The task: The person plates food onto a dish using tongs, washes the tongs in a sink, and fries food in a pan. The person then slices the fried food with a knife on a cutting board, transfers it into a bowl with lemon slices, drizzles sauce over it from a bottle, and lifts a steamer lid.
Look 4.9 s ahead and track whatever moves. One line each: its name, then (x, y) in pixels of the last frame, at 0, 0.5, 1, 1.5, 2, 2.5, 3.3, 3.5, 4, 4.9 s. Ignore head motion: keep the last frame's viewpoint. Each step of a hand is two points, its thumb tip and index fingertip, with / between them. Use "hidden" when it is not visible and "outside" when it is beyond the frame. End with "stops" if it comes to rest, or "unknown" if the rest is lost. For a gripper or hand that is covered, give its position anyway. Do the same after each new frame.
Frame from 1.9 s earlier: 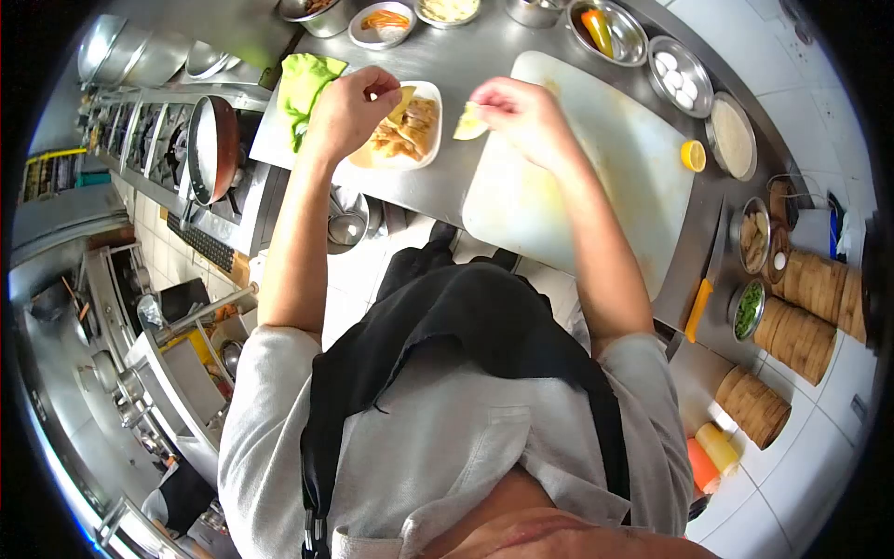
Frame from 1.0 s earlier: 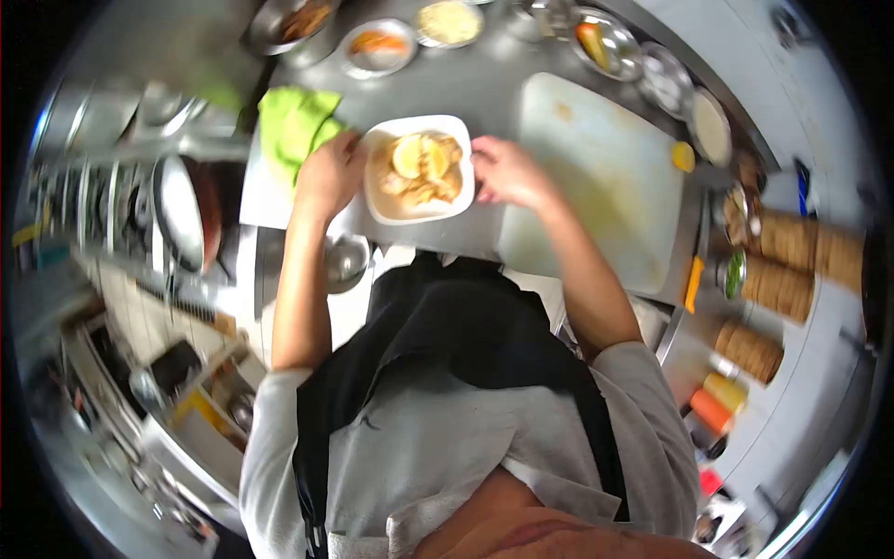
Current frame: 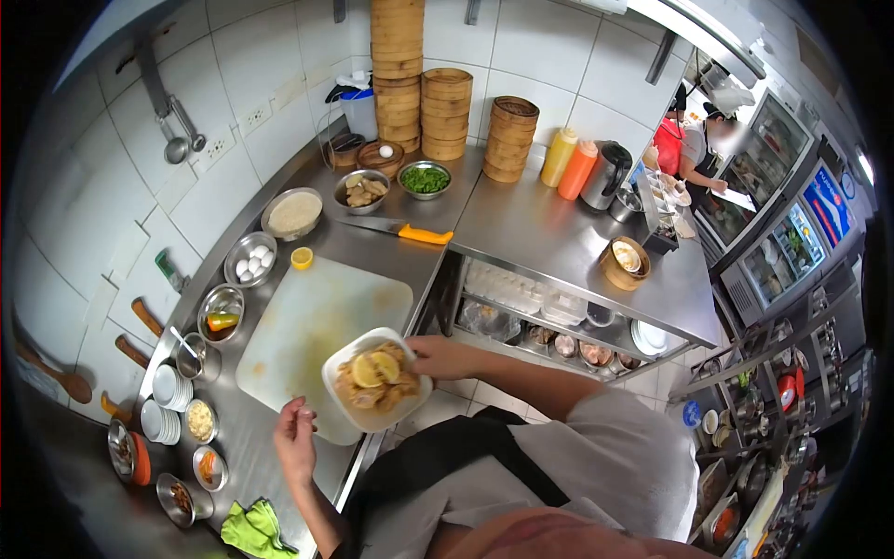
lemon slice: (365, 372) (566, 329) (664, 311) (676, 290) (679, 272) stops
lemon slice: (386, 366) (582, 334) (672, 321) (679, 300) (682, 280) stops
white square bowl of fried food: (377, 380) (563, 341) (660, 319) (670, 296) (674, 277) stops
yellow squeeze bottle: (557, 158) (557, 158) (557, 158) (557, 158) (557, 158) (557, 156) (662, 273) (742, 314) (780, 319) (715, 309)
left hand: (303, 409)/(303, 400) (452, 416)/(438, 407) (477, 421)/(465, 429) (522, 322)/(508, 309) (564, 167)/(547, 146) (566, 159)/(560, 142) (637, 246)/(634, 219) (560, 241)/(549, 226) (551, 249)/(541, 239) (550, 249)/(541, 239)
right hand: (411, 369)/(395, 358) (595, 351)/(585, 338) (669, 334)/(664, 334) (675, 310)/(671, 309) (689, 314)/(685, 319) (716, 362)/(712, 365) (666, 286)/(674, 262) (731, 311)/(746, 302) (777, 316)/(789, 314) (710, 314)/(725, 297)

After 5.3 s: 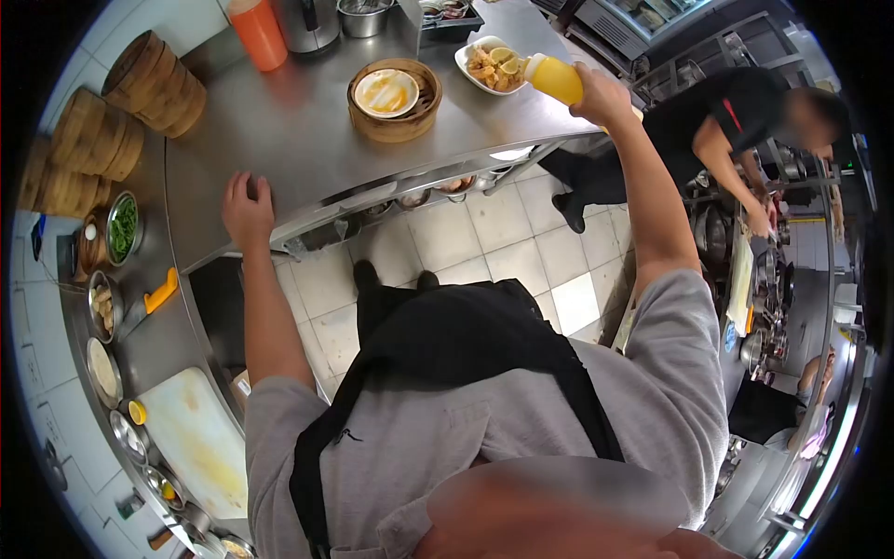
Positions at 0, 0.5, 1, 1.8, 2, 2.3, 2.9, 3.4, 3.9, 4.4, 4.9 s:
yellow squeeze bottle: (576, 88) (582, 77) (577, 74) (581, 60) (584, 57) (595, 56) (577, 48) (567, 38) (571, 47) (592, 48) (593, 41)
right hand: (575, 105)/(575, 67) (585, 83)/(570, 56) (580, 74)/(564, 54) (587, 59)/(574, 40) (590, 56)/(576, 37) (598, 54)/(582, 33) (584, 47)/(563, 22) (575, 32)/(565, 24) (579, 47)/(556, 23) (597, 46)/(574, 25) (596, 34)/(583, 26)

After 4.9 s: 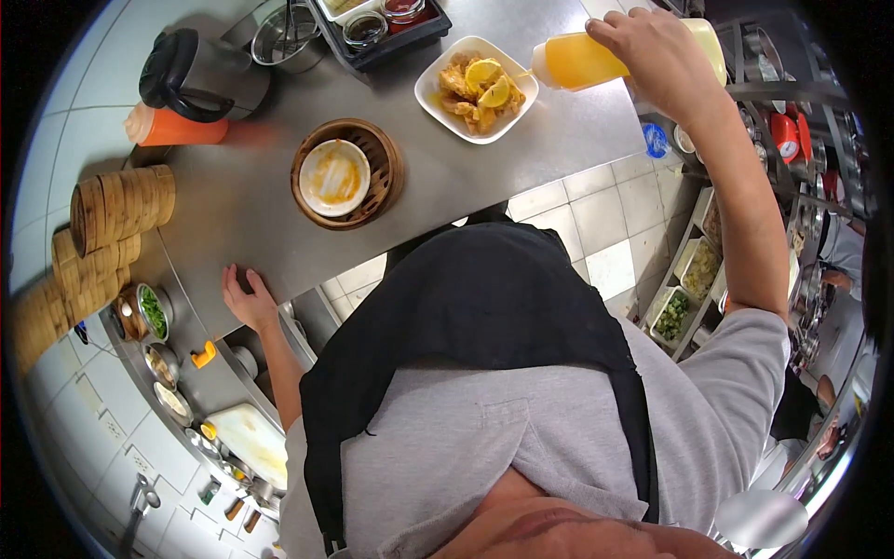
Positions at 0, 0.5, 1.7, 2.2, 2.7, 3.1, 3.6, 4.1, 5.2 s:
yellow squeeze bottle: (626, 57) (603, 25) (582, 92) (616, 87) (608, 115) (606, 131) (249, 191) (160, 176) (156, 176)
bamboo steamer basket with small white dish: (346, 173) (346, 173) (346, 173) (346, 173) (346, 173) (344, 172) (246, 259) (239, 268) (239, 268)
right hand: (630, 55)/(607, 39) (601, 19)/(590, 17) (592, 87)/(554, 62) (625, 88)/(604, 64) (611, 129)/(613, 95) (594, 145)/(612, 112) (247, 224)/(233, 178) (167, 204)/(160, 178) (367, 459)/(363, 460)

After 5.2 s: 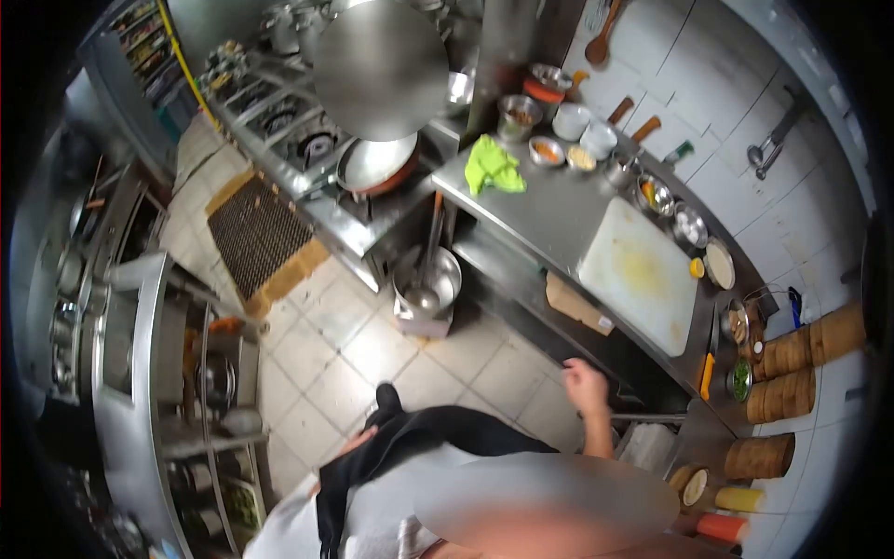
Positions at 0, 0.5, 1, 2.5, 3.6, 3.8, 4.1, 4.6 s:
red frying pan with black handle: (377, 162) (377, 162) (382, 160) (328, 256) hidden hidden hidden hidden
lime green cloth: (493, 166) (493, 166) (493, 166) (493, 166) (493, 166) (493, 166) (469, 163) (364, 149)
left hand: (373, 438)/(369, 435) (296, 337)/(287, 335) (307, 194)/(307, 189) (301, 290)/(301, 292) (263, 245)/(259, 253) (255, 223)/(259, 220) (262, 179)/(266, 176) outside
right hand: (570, 372)/(571, 362) (422, 293)/(424, 286) (331, 252)/(333, 246) (313, 228)/(306, 219) (309, 214)/(306, 201) (393, 145)/(402, 135) (450, 155)/(464, 155) (348, 139)/(360, 137)

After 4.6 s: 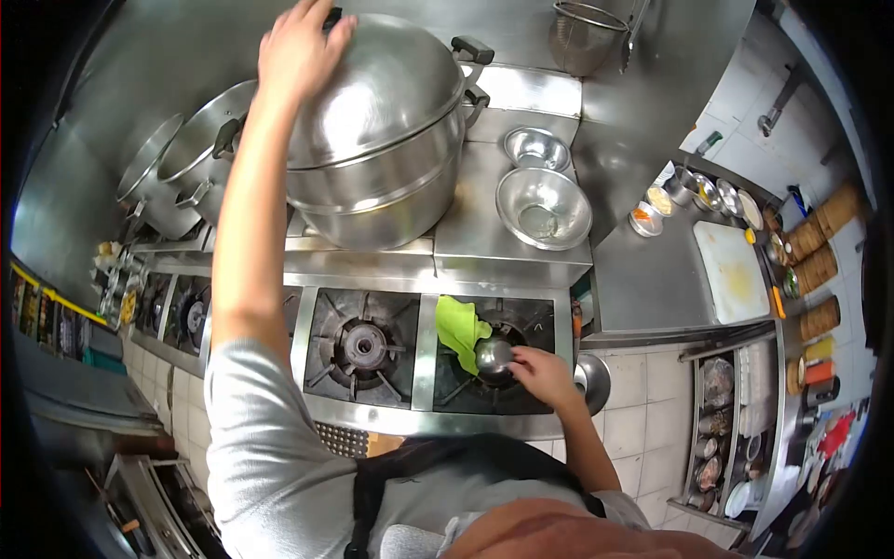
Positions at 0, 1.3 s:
domed steel steamer lid: (370, 87) (227, 97)
left hand: (354, 25)/(324, 3) (190, 18)/(191, 26)
right hand: (511, 368)/(515, 351) (706, 36)/(696, 40)

